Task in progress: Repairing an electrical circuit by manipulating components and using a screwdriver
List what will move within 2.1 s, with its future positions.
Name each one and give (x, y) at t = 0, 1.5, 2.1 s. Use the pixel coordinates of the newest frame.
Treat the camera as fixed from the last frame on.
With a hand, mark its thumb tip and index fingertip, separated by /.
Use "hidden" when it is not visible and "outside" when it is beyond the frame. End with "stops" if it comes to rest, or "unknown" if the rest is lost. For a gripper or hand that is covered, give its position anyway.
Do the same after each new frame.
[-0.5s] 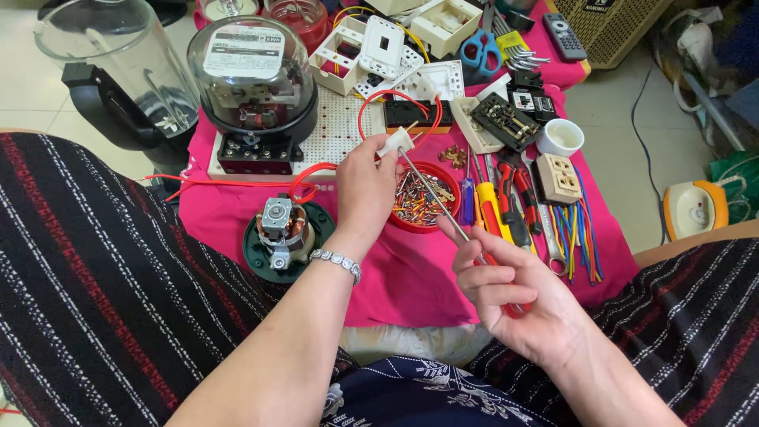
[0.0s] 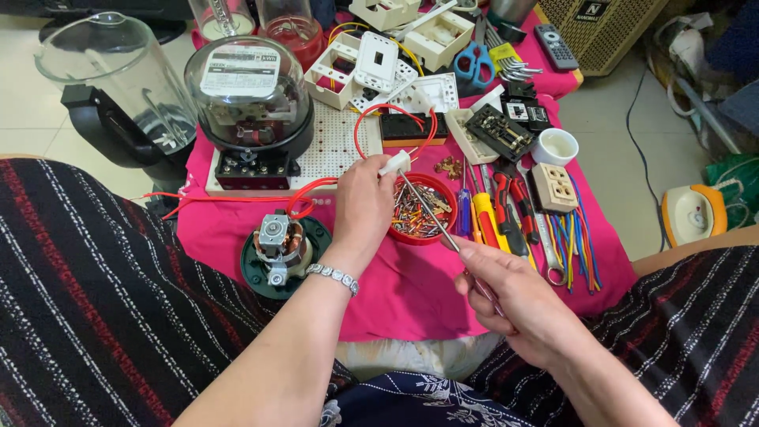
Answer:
right hand: (469, 251)/(441, 245) (475, 260)/(449, 239) (465, 273)/(457, 254)

